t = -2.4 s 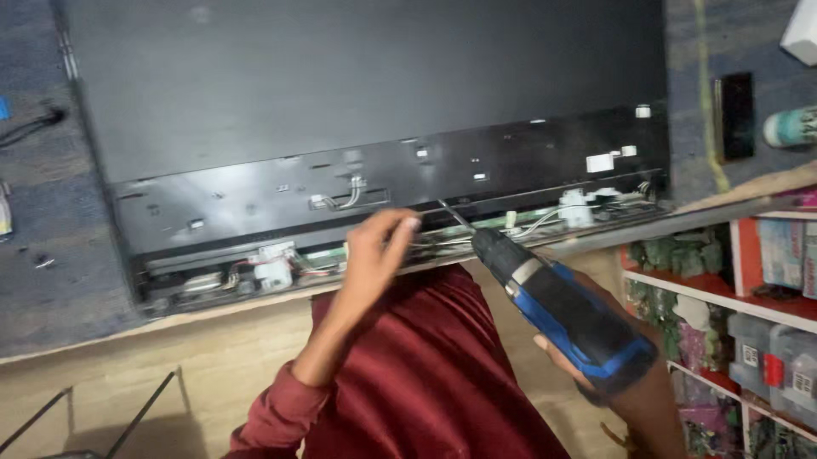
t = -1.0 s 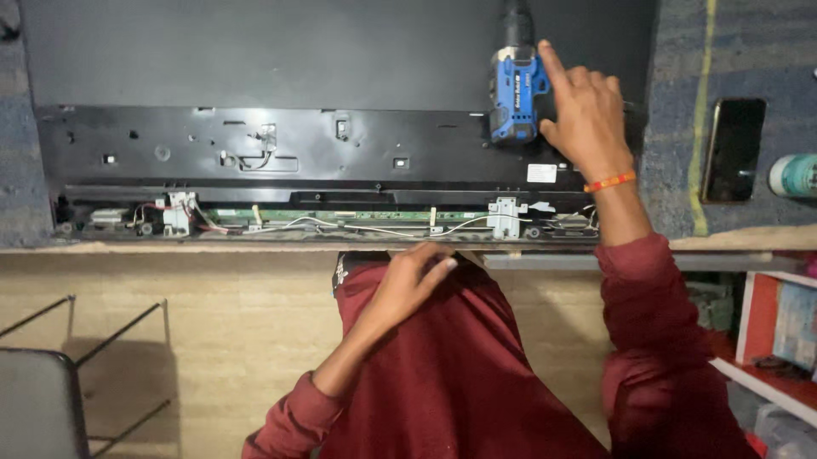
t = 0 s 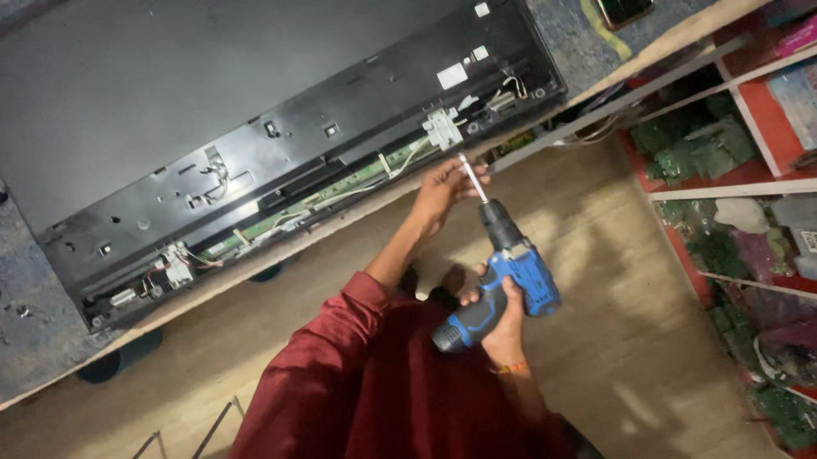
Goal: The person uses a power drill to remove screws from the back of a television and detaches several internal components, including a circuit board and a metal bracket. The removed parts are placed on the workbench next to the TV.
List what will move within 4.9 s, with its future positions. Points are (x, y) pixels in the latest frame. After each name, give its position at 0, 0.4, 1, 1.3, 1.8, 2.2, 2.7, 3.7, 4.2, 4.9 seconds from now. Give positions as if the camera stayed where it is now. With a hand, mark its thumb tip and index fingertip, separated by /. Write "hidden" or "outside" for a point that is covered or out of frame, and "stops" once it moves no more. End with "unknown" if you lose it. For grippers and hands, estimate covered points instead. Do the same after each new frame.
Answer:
blue and black cordless drill: (517, 280) (515, 271) (498, 273) (504, 269) (502, 266) (503, 267) (500, 264) (498, 262) (505, 268) (514, 277)
left hand: (461, 166)/(473, 160) (446, 158)/(452, 149) (432, 183)/(431, 163) (414, 168)/(417, 154) (418, 161)/(421, 149) (418, 160)/(422, 149) (419, 161)/(424, 150) (472, 216)/(459, 190) (426, 162)/(439, 160) (427, 148)/(443, 146)
right hand: (510, 278)/(485, 267) (504, 270)/(488, 255) (476, 279)/(475, 252) (478, 273)/(474, 261) (476, 269)/(472, 259) (477, 270)/(475, 256) (475, 267)/(470, 255) (477, 270)/(472, 257) (481, 272)/(478, 262) (492, 288)/(481, 261)

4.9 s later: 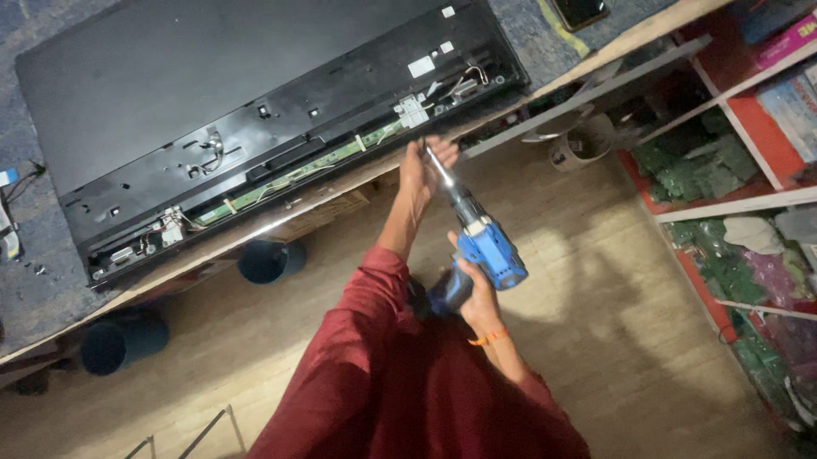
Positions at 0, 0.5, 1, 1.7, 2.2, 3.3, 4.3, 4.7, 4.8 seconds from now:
blue and black cordless drill: (486, 255) (404, 277) (237, 357) (233, 359) (234, 360) (226, 384) (129, 201) (170, 149) (170, 138)
left hand: (420, 140)/(435, 139) (326, 219)/(338, 221) (224, 251)/(234, 245) (228, 250)/(237, 240) (229, 243)/(238, 241) (187, 291)/(200, 291) (111, 290)/(102, 265) (169, 212)/(153, 197) (177, 203)/(160, 188)
right hand: (462, 262)/(457, 240) (381, 301)/(379, 273) (269, 344)/(234, 323) (262, 346)/(227, 326) (258, 349)/(232, 320) (238, 371)/(203, 351) (134, 211)/(144, 214) (182, 180)/(189, 180) (214, 186)/(221, 181)

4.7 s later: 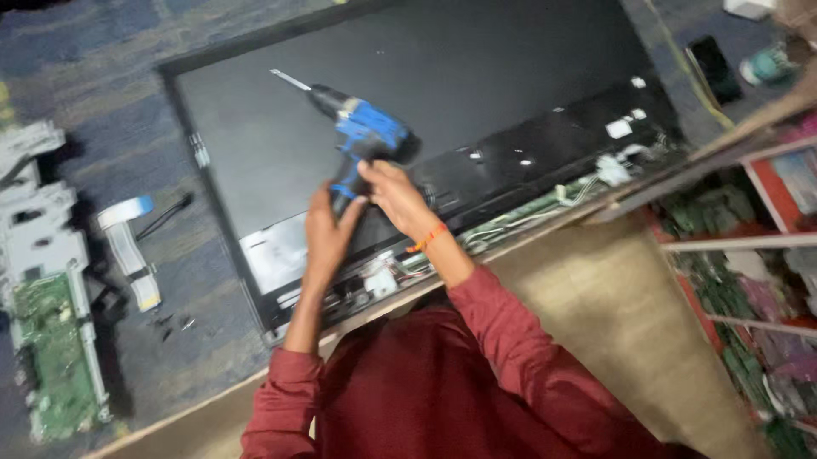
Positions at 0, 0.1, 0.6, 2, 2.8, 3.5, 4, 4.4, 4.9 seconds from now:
blue and black cordless drill: (366, 131) (371, 121) (389, 114) (389, 114) (389, 114) (376, 128) (469, 186) (505, 276) (486, 284)
left hand: (363, 202)/(332, 182) (367, 192)/(336, 172) (375, 199)/(367, 197) (630, 226)/(625, 220) (602, 239)/(607, 225) (393, 176)/(360, 177) (485, 279)/(435, 256) (415, 315)/(426, 308) (413, 311)/(420, 300)
right hand: (370, 167)/(366, 166) (416, 179)/(411, 173) (598, 214)/(619, 193) (608, 190)/(619, 189) (601, 201)/(624, 207) (422, 166)/(413, 169) (457, 228)/(434, 219) (516, 308)/(489, 270) (506, 320)/(466, 283)

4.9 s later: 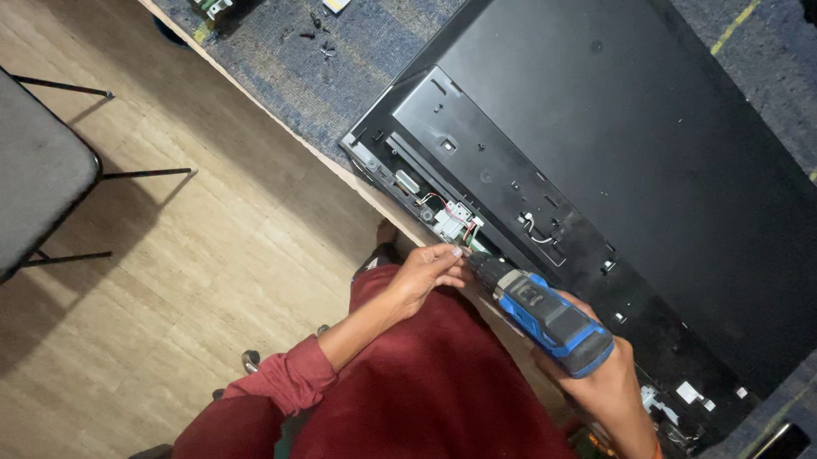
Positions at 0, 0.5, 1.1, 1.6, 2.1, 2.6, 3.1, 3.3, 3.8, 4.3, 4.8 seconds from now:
blue and black cordless drill: (549, 319) (527, 244) (516, 270) (615, 383) outside outside outside outside outside outside outside
left hand: (457, 253)/(468, 256) (455, 260)/(468, 266) (439, 252)/(451, 260) (452, 240)/(473, 251) (558, 297)/(564, 312) (610, 438)/(608, 447) (623, 429)/(629, 437) (621, 426)/(620, 434) (614, 432)/(619, 442) (612, 422)/(618, 437) (642, 353)/(649, 348)
right hand: (531, 353)/(549, 298) (540, 297)/(519, 223) (526, 311)/(507, 239) (599, 406)/(612, 326) outside outside outside outside outside outside outside

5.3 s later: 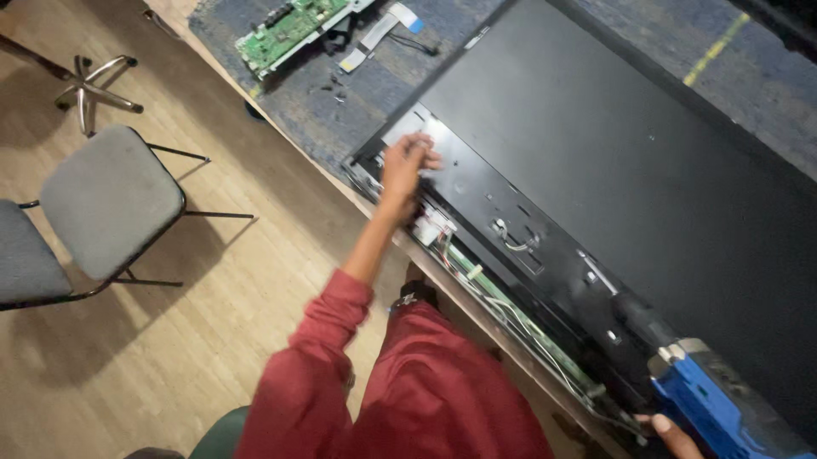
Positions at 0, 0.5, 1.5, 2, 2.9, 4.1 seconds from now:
blue and black cordless drill: (702, 402) (623, 339) (572, 215) (579, 186) stops
small silver metal bracket: (431, 227) (431, 227) (431, 227) (465, 264) (462, 263) (540, 297)
left hand: (423, 148)/(429, 143) (350, 111)/(351, 108) (464, 253)/(455, 249) (447, 258)/(447, 250) (452, 252)/(448, 251) (521, 302)/(532, 271)
right hand: (635, 398)/(663, 375) (579, 357)/(604, 337) (561, 248)/(570, 234) (469, 290)/(460, 278) (467, 285)/(462, 277) (606, 360)/(610, 353)

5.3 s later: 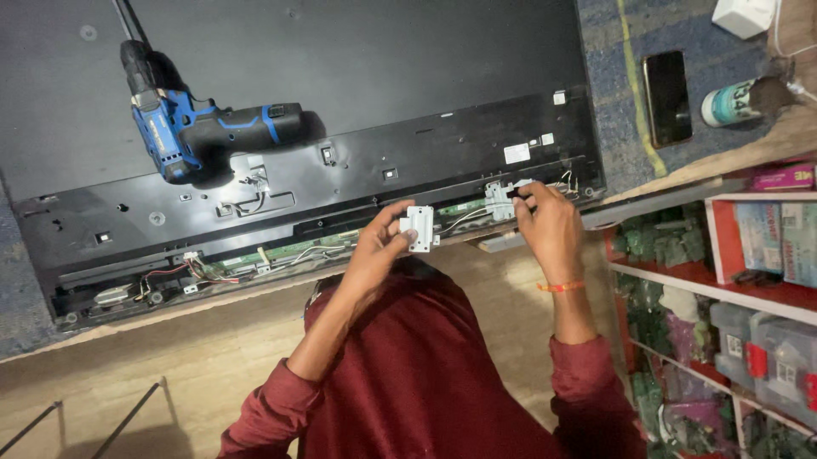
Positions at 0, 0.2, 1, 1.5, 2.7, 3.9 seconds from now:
small silver metal bracket: (419, 228) (424, 231) (422, 230) (345, 215) hidden outside
small silver metal bracket: (500, 200) (502, 198) (506, 188) (346, 213) hidden outside
left hand: (415, 235)/(415, 203) (418, 238)/(424, 206) (411, 233)/(423, 206) (325, 197)/(346, 183) outside (147, 327)/(129, 316)
right hand: (513, 201)/(522, 191) (496, 206)/(522, 184) (509, 195)/(524, 181) (366, 192)/(376, 181) (242, 215)/(238, 206) (199, 308)/(203, 284)

